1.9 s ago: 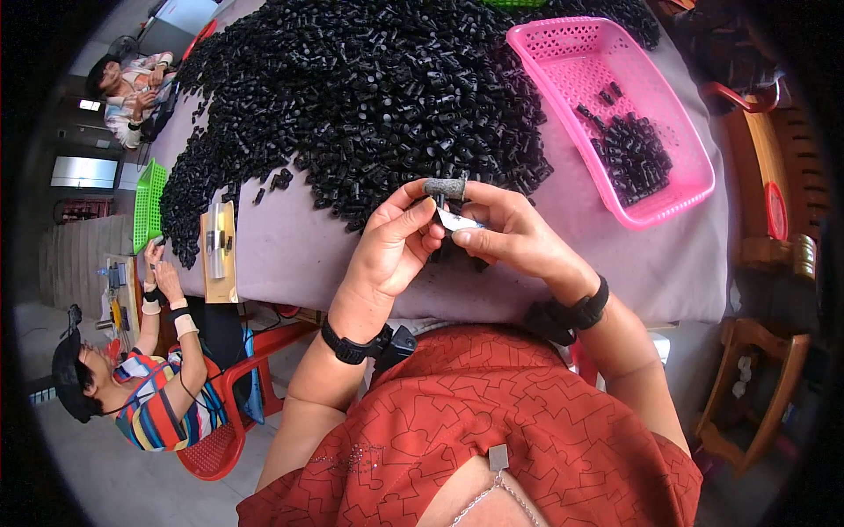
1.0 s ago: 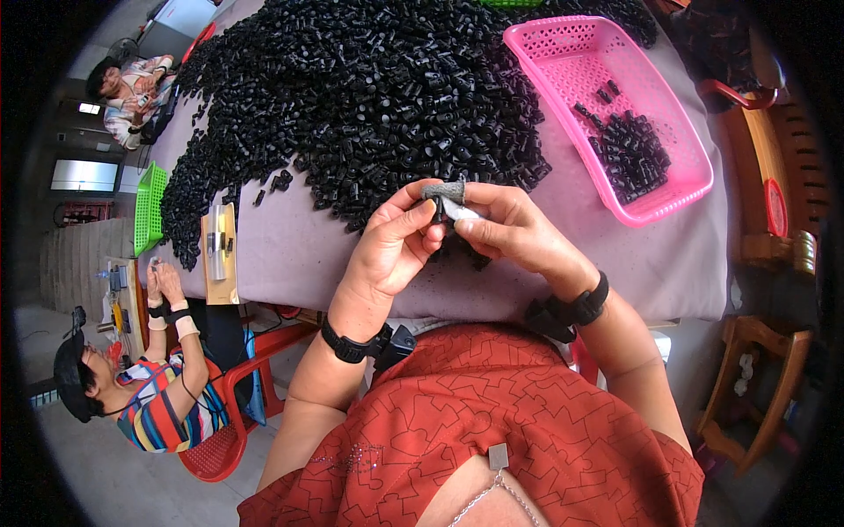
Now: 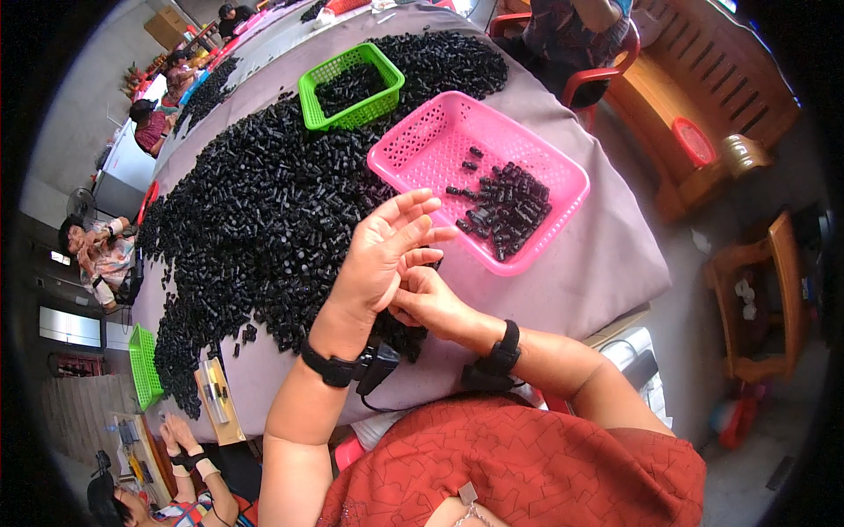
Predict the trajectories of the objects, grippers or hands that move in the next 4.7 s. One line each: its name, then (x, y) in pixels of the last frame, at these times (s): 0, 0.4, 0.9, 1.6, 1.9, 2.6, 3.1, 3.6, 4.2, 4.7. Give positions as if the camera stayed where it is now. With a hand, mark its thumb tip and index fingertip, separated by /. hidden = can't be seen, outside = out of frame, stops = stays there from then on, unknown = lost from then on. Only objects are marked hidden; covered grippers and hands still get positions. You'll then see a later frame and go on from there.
pink plastic basket: (480, 179) (480, 179) (481, 177) (269, 237) (258, 245) (257, 252) (241, 263) (236, 275) (236, 275) (246, 256)
left hand: (422, 218)/(426, 197) (434, 198)/(427, 200) (454, 204)/(451, 213) (277, 280)/(286, 285) (274, 283)/(292, 284) (267, 291)/(290, 289) (258, 296)/(280, 293) (283, 318)/(299, 311) (297, 282)/(272, 266) (303, 253)/(303, 252)

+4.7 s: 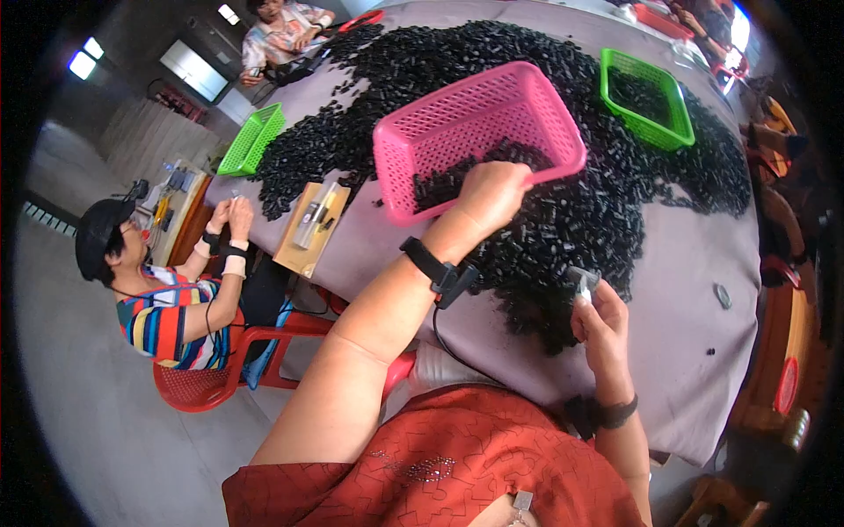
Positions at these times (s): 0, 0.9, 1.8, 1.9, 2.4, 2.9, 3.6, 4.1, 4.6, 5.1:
pink plastic basket: (477, 138) (486, 148) stops
small trimming knife: (584, 292) (581, 286) (579, 296) (578, 294) (561, 316) (552, 320) (573, 296) (558, 313) (556, 318) (553, 324)
small black plastic part: hidden hidden (527, 265) (536, 270) (532, 287) (534, 296) (521, 288) (524, 290) (532, 302) (537, 302)
left hand: (529, 185)/(525, 183) (528, 217)/(528, 188) (524, 273)/(528, 259) (530, 276)/(534, 262) (526, 274)/(537, 266) (530, 286)/(539, 273) (513, 276)/(527, 271) (517, 275)/(532, 266) (530, 289)/(541, 273) (530, 292)/(542, 274)
right hand: (578, 296)/(573, 274) (573, 290)/(568, 275) (570, 301)/(568, 281) (568, 302)/(568, 279) (553, 326)/(556, 272) (546, 329)/(541, 285) (566, 298)/(560, 293) (554, 319)/(544, 285) unknown

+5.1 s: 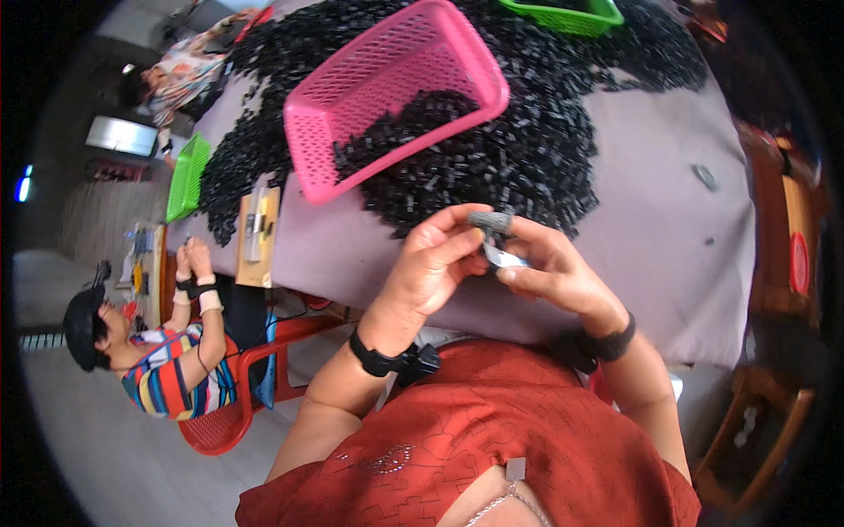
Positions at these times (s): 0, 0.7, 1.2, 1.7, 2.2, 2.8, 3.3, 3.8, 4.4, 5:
small trimming knife: (508, 260) (515, 256) (507, 260) (508, 260) (508, 260) (507, 262) (512, 249) (507, 263) (529, 226) (532, 220)
right hand: (500, 276)/(476, 228) (510, 266)/(491, 220) (502, 269)/(484, 226) (503, 275)/(483, 221) (505, 272)/(481, 227) (504, 277)/(482, 236) (506, 259)/(491, 253) (505, 279)/(479, 233) (522, 230)/(501, 202) (527, 219)/(512, 211)

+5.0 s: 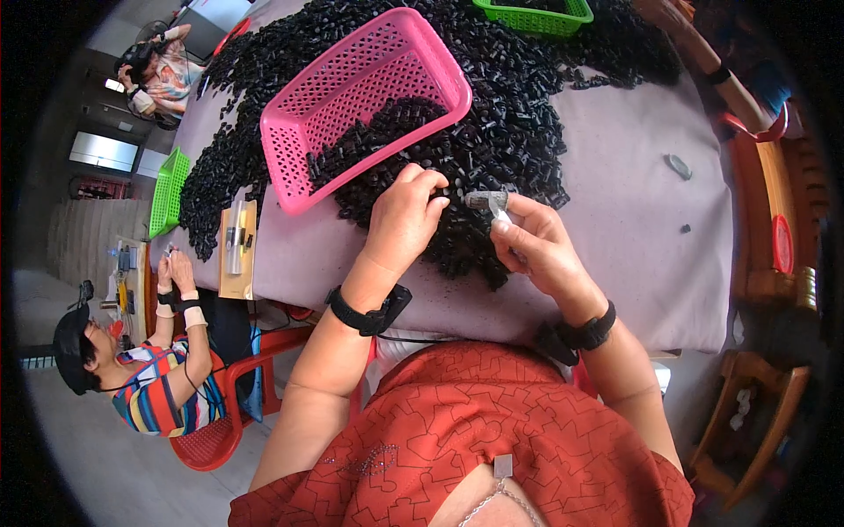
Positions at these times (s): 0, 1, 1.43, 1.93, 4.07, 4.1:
small trimming knife: (501, 217) (481, 245) (478, 246) (479, 247) (483, 239) (485, 236)
small black plastic part: (442, 194) (448, 221) (453, 227) (454, 235) stops
left hand: (443, 202)/(444, 181) (434, 217)/(447, 203) (440, 221)/(445, 214) (440, 225)/(445, 221) stops
right hand: (496, 216)/(481, 210) (477, 256)/(460, 216) (474, 259)/(458, 212) (477, 256)/(455, 221) stops

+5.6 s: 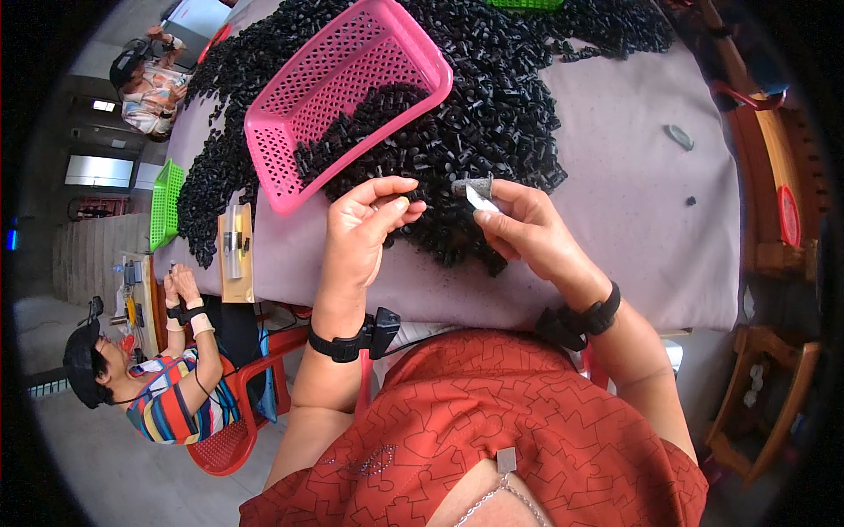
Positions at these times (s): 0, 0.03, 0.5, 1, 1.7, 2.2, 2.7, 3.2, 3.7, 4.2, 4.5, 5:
small trimming knife: (484, 204) (484, 204) (482, 204) (474, 220) (469, 241) (475, 223) (481, 213) (475, 224) (471, 243) (471, 243) (469, 244) (469, 236)
small black plastic part: (413, 198) (414, 199) (421, 206) (424, 210) (449, 224) (451, 227) (429, 223) (433, 216) (446, 226) stops
left hand: (405, 201)/(411, 182) (405, 203)/(412, 184) (408, 204)/(421, 185) (409, 205)/(426, 187) (435, 216)/(450, 196) (437, 220)/(455, 200) (413, 211)/(427, 199) (418, 208)/(434, 190) (435, 214)/(450, 195) (434, 218)/(450, 195) (436, 220)/(449, 199) (438, 222)/(453, 201)
right hand: (476, 213)/(476, 216) (475, 213)/(475, 215) (474, 213)/(474, 216) (469, 230)/(452, 204) (468, 251)/(441, 212) (472, 230)/(448, 209) (475, 220)/(463, 218) (471, 230)/(450, 206) (471, 255)/(440, 211) (470, 253)/(439, 217) (470, 253)/(438, 219) (470, 242)/(444, 231)

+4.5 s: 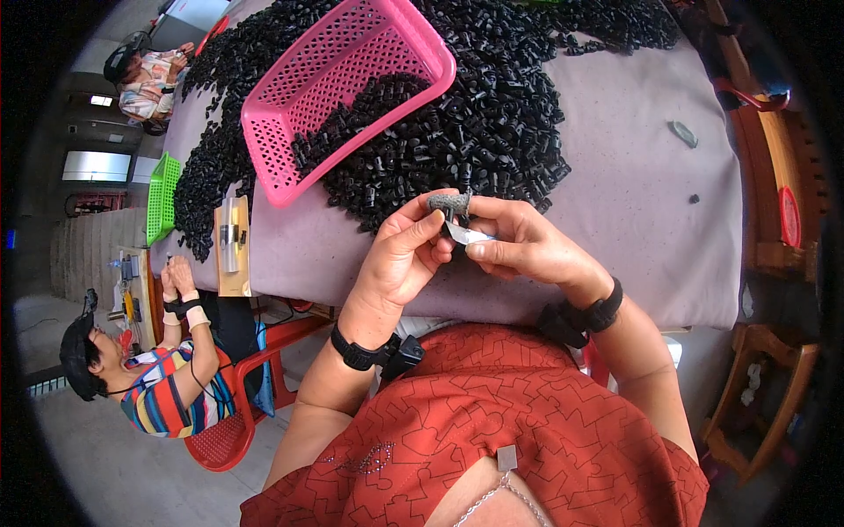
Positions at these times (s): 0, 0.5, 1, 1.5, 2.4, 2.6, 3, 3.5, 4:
small trimming knife: (470, 236) (469, 227) (470, 238) (476, 222) (477, 220) (492, 203) (513, 194) (499, 229) (515, 205)
small black plastic part: (447, 221) (446, 223) (446, 222) (457, 225) (462, 213) hidden hidden hidden hidden
left hand: (435, 211)/(449, 190) (437, 213)/(453, 192) (433, 211)/(447, 190) (444, 215)/(457, 194) (447, 205)/(456, 187) (391, 168)/(397, 145) (405, 184)/(409, 158) (429, 241)/(432, 229) (430, 241)/(430, 225)
right hand: (470, 245)/(437, 209) (470, 234)/(444, 222) (470, 248)/(438, 213) (472, 237)/(449, 224) (475, 234)/(451, 197) (486, 214)/(465, 184) (502, 202)/(481, 175) (496, 241)/(484, 218) (509, 211)/(499, 194)

